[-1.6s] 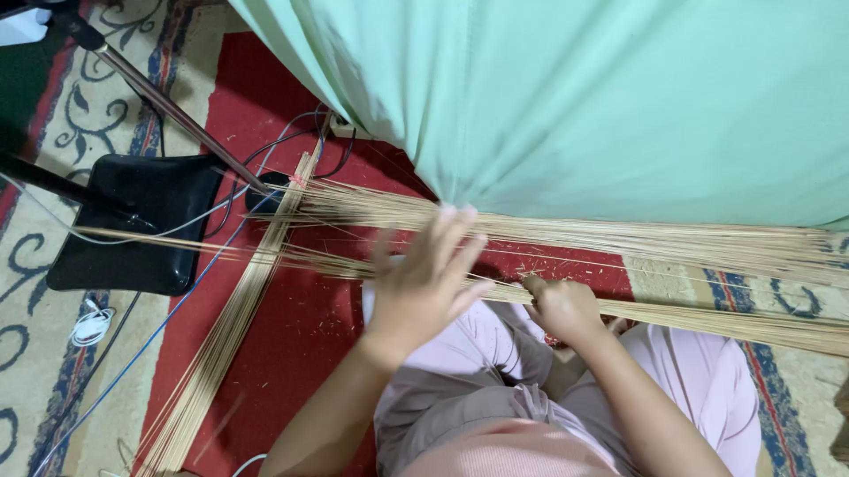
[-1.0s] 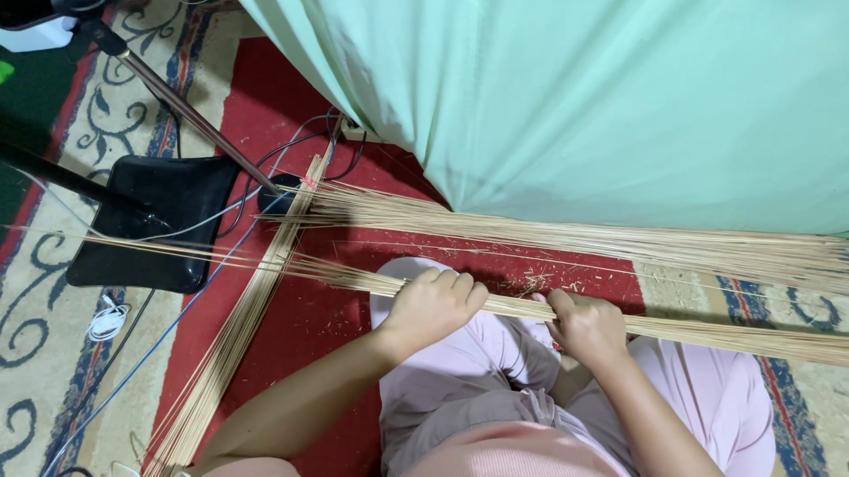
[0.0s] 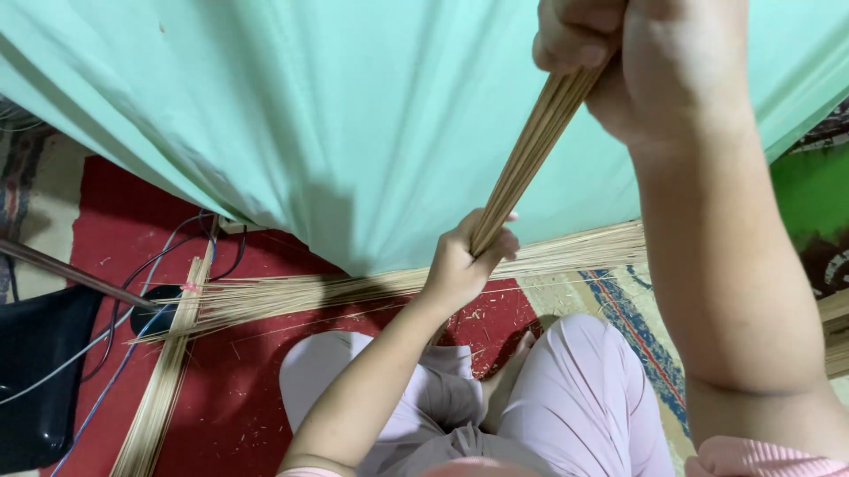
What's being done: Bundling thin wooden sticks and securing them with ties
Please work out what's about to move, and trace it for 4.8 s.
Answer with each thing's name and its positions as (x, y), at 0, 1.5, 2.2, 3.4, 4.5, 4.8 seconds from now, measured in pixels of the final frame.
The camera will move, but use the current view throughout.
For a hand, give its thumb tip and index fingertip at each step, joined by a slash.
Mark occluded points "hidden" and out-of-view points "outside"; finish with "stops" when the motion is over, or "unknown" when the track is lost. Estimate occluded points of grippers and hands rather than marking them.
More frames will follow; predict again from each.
bundle of thin wooden sticks: (557, 106) (535, 79) (580, 10) (502, 64) (488, 160) (491, 164)
left hand: (518, 247)/(515, 214) (490, 239)/(495, 241) (496, 236)/(500, 240) (484, 230)/(488, 227) (501, 246)/(493, 240) (502, 255)/(497, 248)

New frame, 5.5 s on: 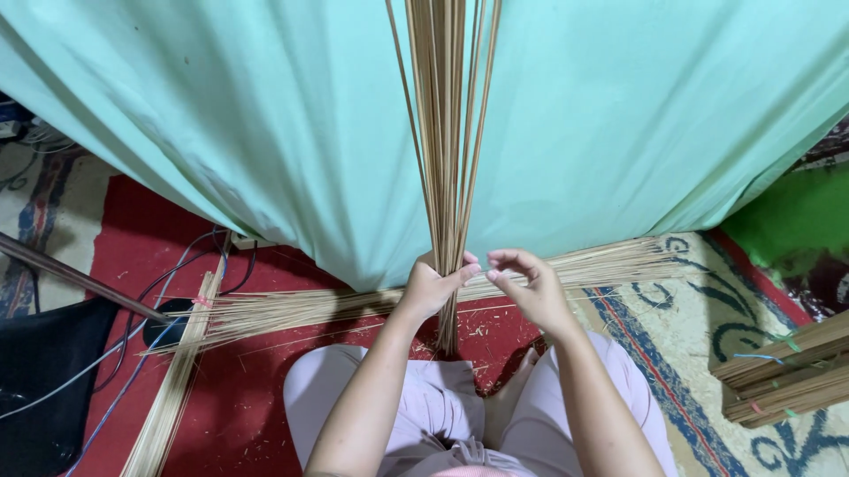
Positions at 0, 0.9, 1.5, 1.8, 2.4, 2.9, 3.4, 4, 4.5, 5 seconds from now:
bundle of thin wooden sticks: (448, 179) (455, 183) (470, 181) (467, 187) (471, 184) (462, 181) (472, 189) (655, 409) (604, 456) (513, 192)
left hand: (475, 268)/(472, 257) (480, 272)/(478, 270) (492, 269)/(488, 267) (496, 283)/(485, 267) (498, 286)/(486, 277) (481, 275)/(477, 270) (506, 328)/(488, 283) (536, 408)/(531, 391) (533, 437)/(548, 427) (512, 286)/(510, 278)
right hand: (493, 274)/(491, 254) (514, 270)/(506, 267) (518, 249)/(513, 246) (490, 255)/(490, 241) (508, 258)/(504, 239) (487, 258)/(495, 245) (545, 235)/(529, 261) (557, 220)/(557, 243) (566, 227)/(566, 250) (543, 242)/(522, 244)

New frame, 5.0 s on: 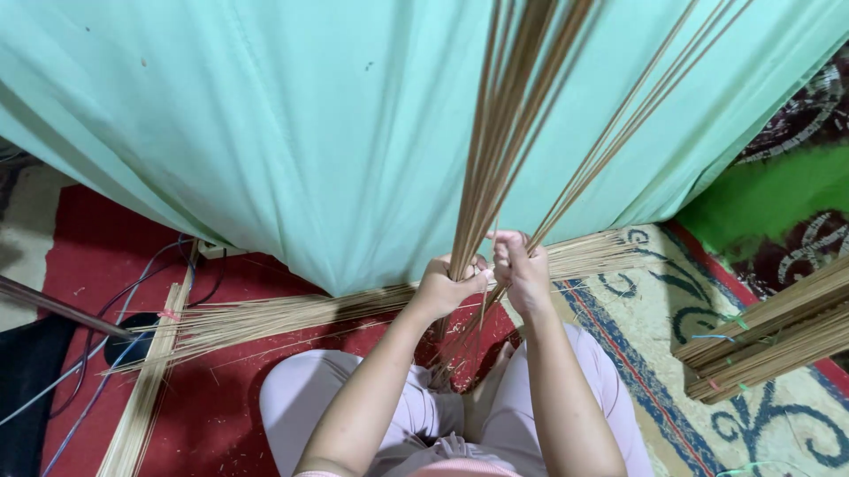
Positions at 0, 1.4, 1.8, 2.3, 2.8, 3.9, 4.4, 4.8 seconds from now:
bundle of thin wooden sticks: (484, 186) (471, 185) (469, 190) (466, 194) (463, 191) (482, 195) (488, 194) (535, 215)
left hand: (487, 277)/(484, 270) (473, 261)/(462, 255) (472, 263)/(461, 258) (468, 268)/(457, 265) (463, 267)/(453, 263) (462, 271)/(448, 259) (467, 273)/(454, 266) (455, 262)/(445, 259)
right hand: (515, 233)/(495, 236) (473, 241)/(473, 241) (480, 236)/(482, 241) (482, 240)/(482, 238) (469, 248)/(480, 245) (460, 252)/(467, 245) (459, 253)/(466, 245) (485, 240)/(483, 238)

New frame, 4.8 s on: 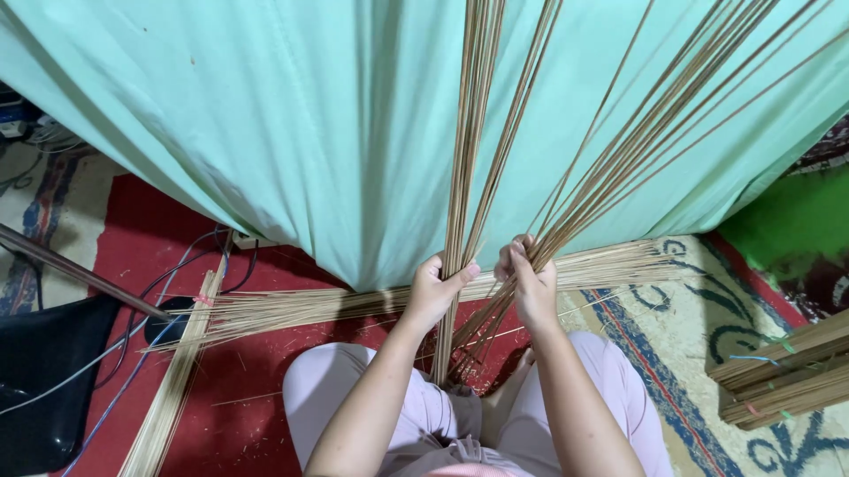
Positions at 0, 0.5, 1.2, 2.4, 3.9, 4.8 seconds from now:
bundle of thin wooden sticks: (564, 223) (585, 220) (558, 208) (564, 199) stops
left hand: (479, 267)/(469, 264) (471, 265)/(464, 259) (481, 273)/(468, 274) (480, 275)/(470, 272) (477, 281)/(468, 277) (481, 284)/(471, 277)
right hand: (510, 246)/(509, 244) (530, 234)/(535, 224) (490, 251)/(497, 243) (497, 252)/(496, 247) (491, 254)/(493, 253) (480, 266)/(494, 260)

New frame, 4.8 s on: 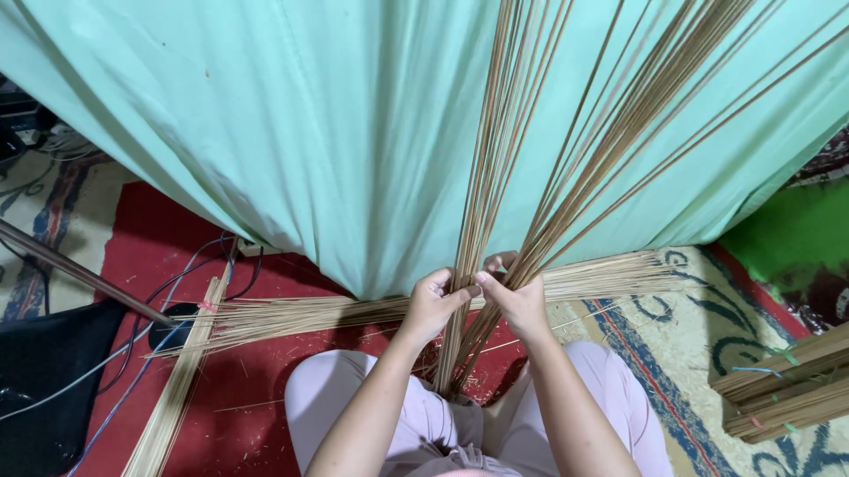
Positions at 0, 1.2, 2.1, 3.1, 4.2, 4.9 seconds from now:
right hand: (481, 272)/(495, 267) (486, 269)/(490, 263) (488, 272)/(498, 271) (483, 269)/(491, 262) (485, 272)/(487, 263) (470, 282)/(478, 271)

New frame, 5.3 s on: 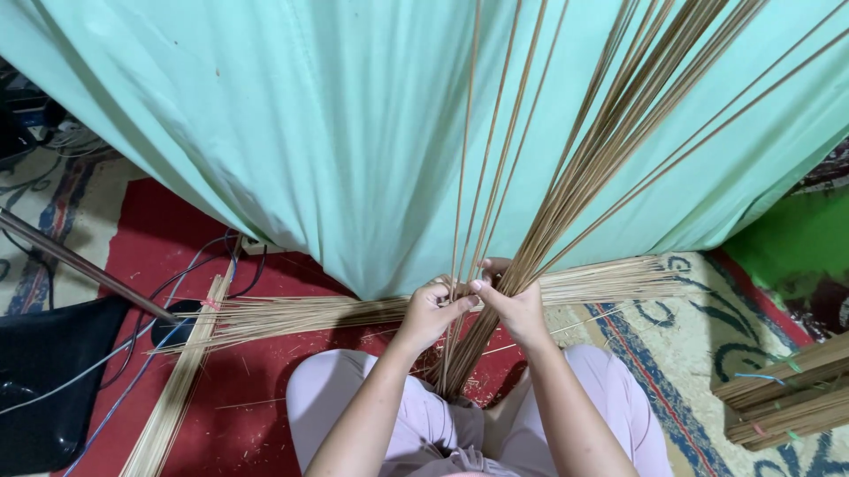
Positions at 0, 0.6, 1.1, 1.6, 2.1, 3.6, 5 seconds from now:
bundle of thin wooden sticks: (557, 209) (547, 208) (550, 208) (554, 208) (582, 188) (361, 366) (500, 437)
left hand: (476, 299)/(474, 295) (476, 303)/(468, 293) (475, 300)/(472, 297) (469, 292)/(471, 315) (510, 320)/(504, 307) (456, 368)/(465, 339) (519, 448)/(517, 460)
right hand: (474, 283)/(485, 270) (474, 282)/(481, 275) (476, 284)/(484, 271) (472, 289)/(483, 262) (487, 257)/(491, 261) (482, 365)/(483, 352) (674, 439)/(667, 418)

